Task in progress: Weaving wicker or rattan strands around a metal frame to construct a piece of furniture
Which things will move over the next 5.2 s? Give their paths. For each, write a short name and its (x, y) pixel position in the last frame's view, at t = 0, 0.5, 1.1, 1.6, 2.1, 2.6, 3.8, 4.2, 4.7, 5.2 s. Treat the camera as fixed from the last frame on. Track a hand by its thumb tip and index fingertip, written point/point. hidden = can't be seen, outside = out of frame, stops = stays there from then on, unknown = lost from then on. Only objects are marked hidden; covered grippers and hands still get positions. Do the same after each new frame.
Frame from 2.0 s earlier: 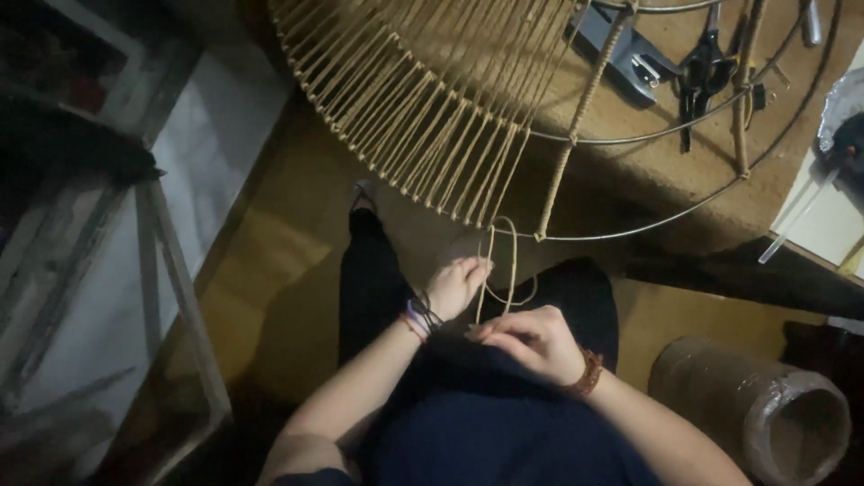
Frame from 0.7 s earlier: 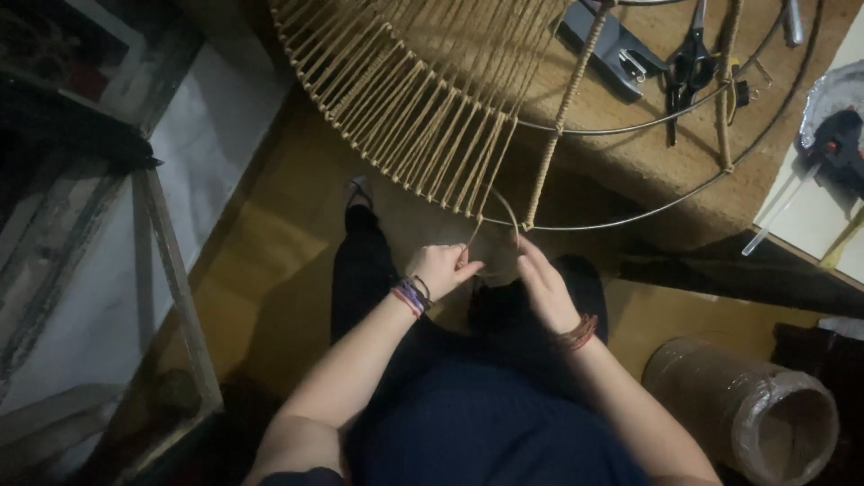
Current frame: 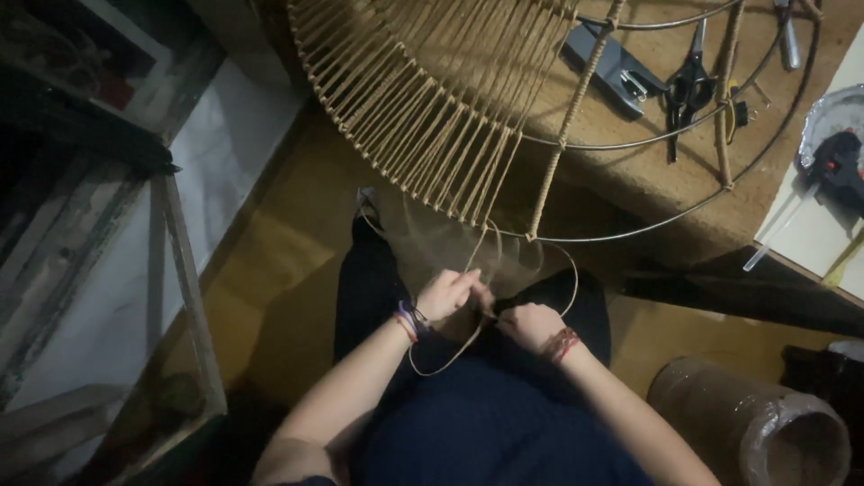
long tan weaving cord: (483, 311) (490, 282) (481, 294) (487, 293) (495, 306) (464, 302) (536, 117) (540, 88) (524, 248) (493, 287)
left hand: (488, 269)/(475, 298) (476, 267)/(490, 295) (481, 290)/(467, 292) (473, 284)/(457, 281) (474, 289)/(462, 281) (458, 265)/(460, 292) (513, 163)/(510, 154) (504, 225)/(499, 202) (476, 223)/(513, 222) (491, 252)/(487, 280)
right hand: (501, 323)/(509, 326) (505, 325)/(510, 328) (513, 294)/(500, 281) (538, 273)/(512, 262) (543, 273)/(521, 263) (544, 270)/(507, 263) (533, 106)/(532, 101) (538, 97)/(540, 97) (506, 287)/(503, 296) (521, 313)/(526, 312)

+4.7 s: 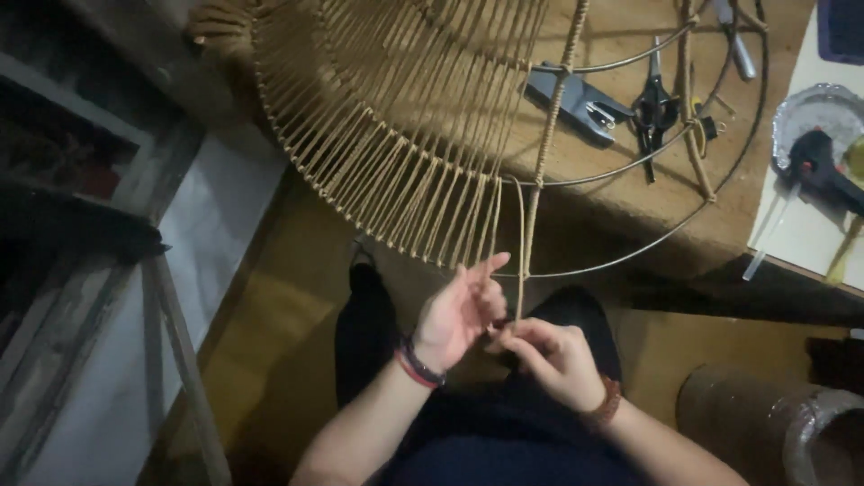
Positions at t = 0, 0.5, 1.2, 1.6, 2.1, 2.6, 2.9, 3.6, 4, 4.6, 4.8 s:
long tan weaving cord: (520, 290) (496, 329) (484, 280) (490, 341) (497, 347) (499, 347) (495, 331) (465, 286) (483, 266) (506, 150) (495, 156)
left hand: (467, 269)/(505, 263) (488, 294)/(487, 324) (492, 311)/(478, 311) (499, 298)/(492, 332) (493, 293)/(505, 327) (487, 297)/(491, 333) (487, 299)/(499, 322) (459, 298)/(460, 314) (470, 310)/(485, 270) (529, 231)/(495, 203) (531, 205)/(505, 185)
right hand: (507, 337)/(505, 346) (529, 352)/(533, 350) (562, 262)/(529, 249) (519, 327)/(521, 318) (512, 341)/(521, 341) (521, 353)/(522, 349) (528, 340)/(531, 323) (519, 338)/(504, 296) (504, 264)/(498, 260) (528, 117)/(525, 128) (519, 126)/(517, 143)

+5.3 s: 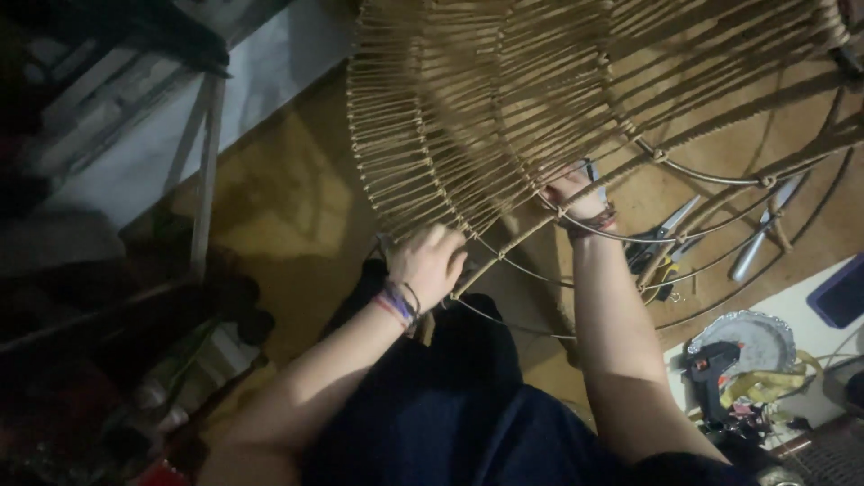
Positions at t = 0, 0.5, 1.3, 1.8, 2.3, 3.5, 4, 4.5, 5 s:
long tan weaving cord: (506, 213) (492, 207) (504, 211) (503, 213) (503, 214) (570, 190) (517, 277) (429, 322) (423, 328)
left hand: (464, 256)/(461, 247) (471, 240)/(462, 225) (471, 232)/(464, 232) (471, 229)/(466, 229) (469, 234)/(465, 230) (570, 185)/(568, 183) (473, 301)/(462, 304) (439, 273)/(441, 255) (453, 295)/(448, 282)
right hand: (537, 172)/(538, 183) (522, 156)/(512, 166) (549, 173)/(549, 180) (552, 174)/(549, 190) (557, 172)/(552, 179) (589, 176)/(591, 164) (614, 220)/(596, 217) (484, 325)/(468, 328) (510, 294)/(493, 278)

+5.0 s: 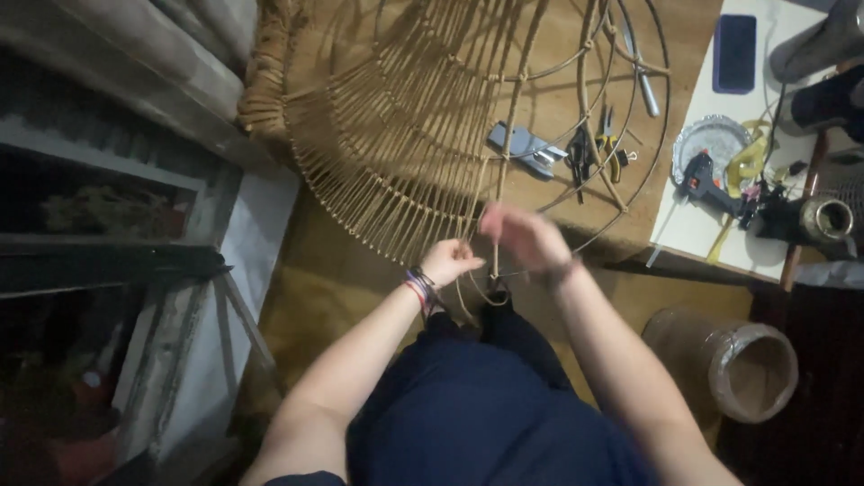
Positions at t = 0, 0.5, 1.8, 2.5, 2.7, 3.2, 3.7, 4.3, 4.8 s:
long tan weaving cord: (479, 290) (479, 284) (478, 265) (478, 272) (490, 271) (493, 309) (496, 221) (498, 147) (518, 55)
left hand: (483, 263)/(473, 258) (480, 268)/(471, 259) (482, 274)/(460, 260) (472, 253)/(475, 243) (478, 260)/(473, 235) (465, 251)/(467, 210) (504, 208)/(490, 196) (502, 198)/(490, 164) (541, 90)/(522, 50)
right hand: (505, 214)/(489, 215) (486, 157)/(483, 165) (519, 224)/(502, 226) (508, 277)/(503, 273) (505, 279)/(499, 276) (548, 313)/(551, 319) (538, 128)/(530, 130) (486, 63)/(489, 68) (511, 16)/(515, 21)

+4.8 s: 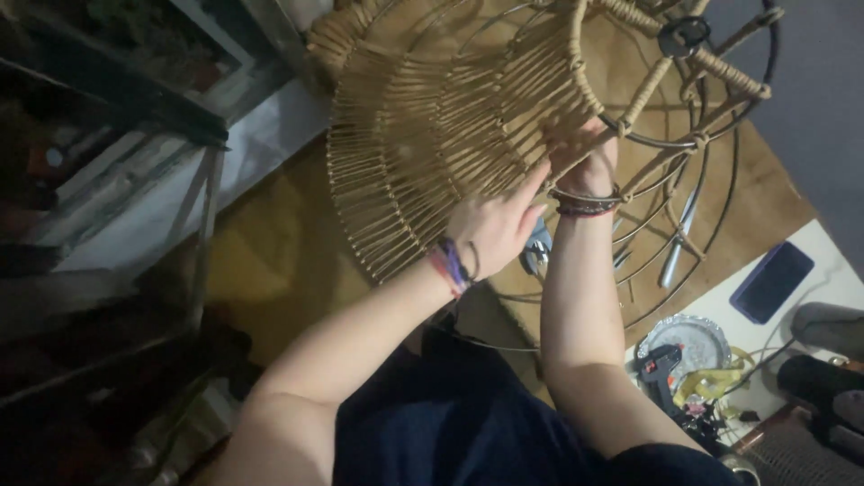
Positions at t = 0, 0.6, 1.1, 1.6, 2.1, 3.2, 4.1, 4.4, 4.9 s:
long tan weaving cord: (551, 162) (554, 184) (492, 251) (408, 338) (429, 296) (422, 292) (495, 317) (436, 352) (461, 323)
left hand: (540, 212)/(548, 165) (549, 176)/(545, 176) (451, 299)/(442, 307) (436, 286)/(438, 316) (433, 287)/(421, 319) (416, 313)/(424, 292) (411, 319)/(419, 282) (398, 292)/(420, 276) (449, 271)/(469, 242)
right hand: (575, 120)/(577, 126) (569, 196)/(580, 176) (578, 209)/(537, 221) (409, 358)/(415, 360) (496, 241)/(509, 236) (464, 332)/(451, 319) (472, 345)/(464, 321) (443, 388)/(449, 392) (479, 357)/(480, 355)

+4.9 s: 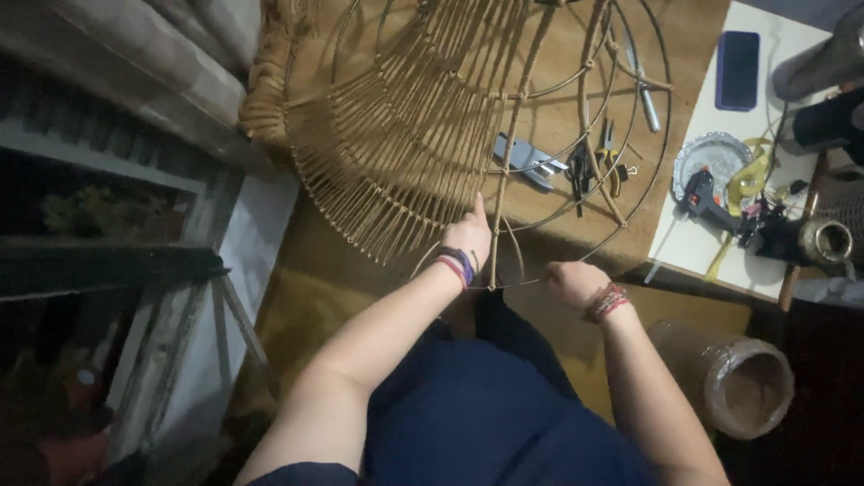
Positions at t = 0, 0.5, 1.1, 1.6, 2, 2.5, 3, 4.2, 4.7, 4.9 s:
long tan weaving cord: (516, 263) (498, 176) (498, 163) (504, 134) (506, 201) (499, 259) (488, 299) (488, 285) (497, 298) (509, 297)
left hand: (479, 229)/(479, 195) (498, 219)/(493, 219) (507, 213)/(497, 192) (494, 156)/(497, 154) (494, 225)/(495, 229) (481, 271)/(476, 267) (490, 263)/(490, 270) (485, 283)/(475, 270) (484, 274)/(479, 271) (484, 256)/(489, 277)
right hand: (550, 280)/(549, 279) (513, 156)/(498, 150) (509, 153)/(499, 150) (521, 149)/(507, 123) (522, 170)/(511, 148) (541, 207)/(525, 206) (501, 316)/(504, 310) (521, 271)/(503, 273) (529, 264)/(513, 267) (504, 321)/(508, 326)

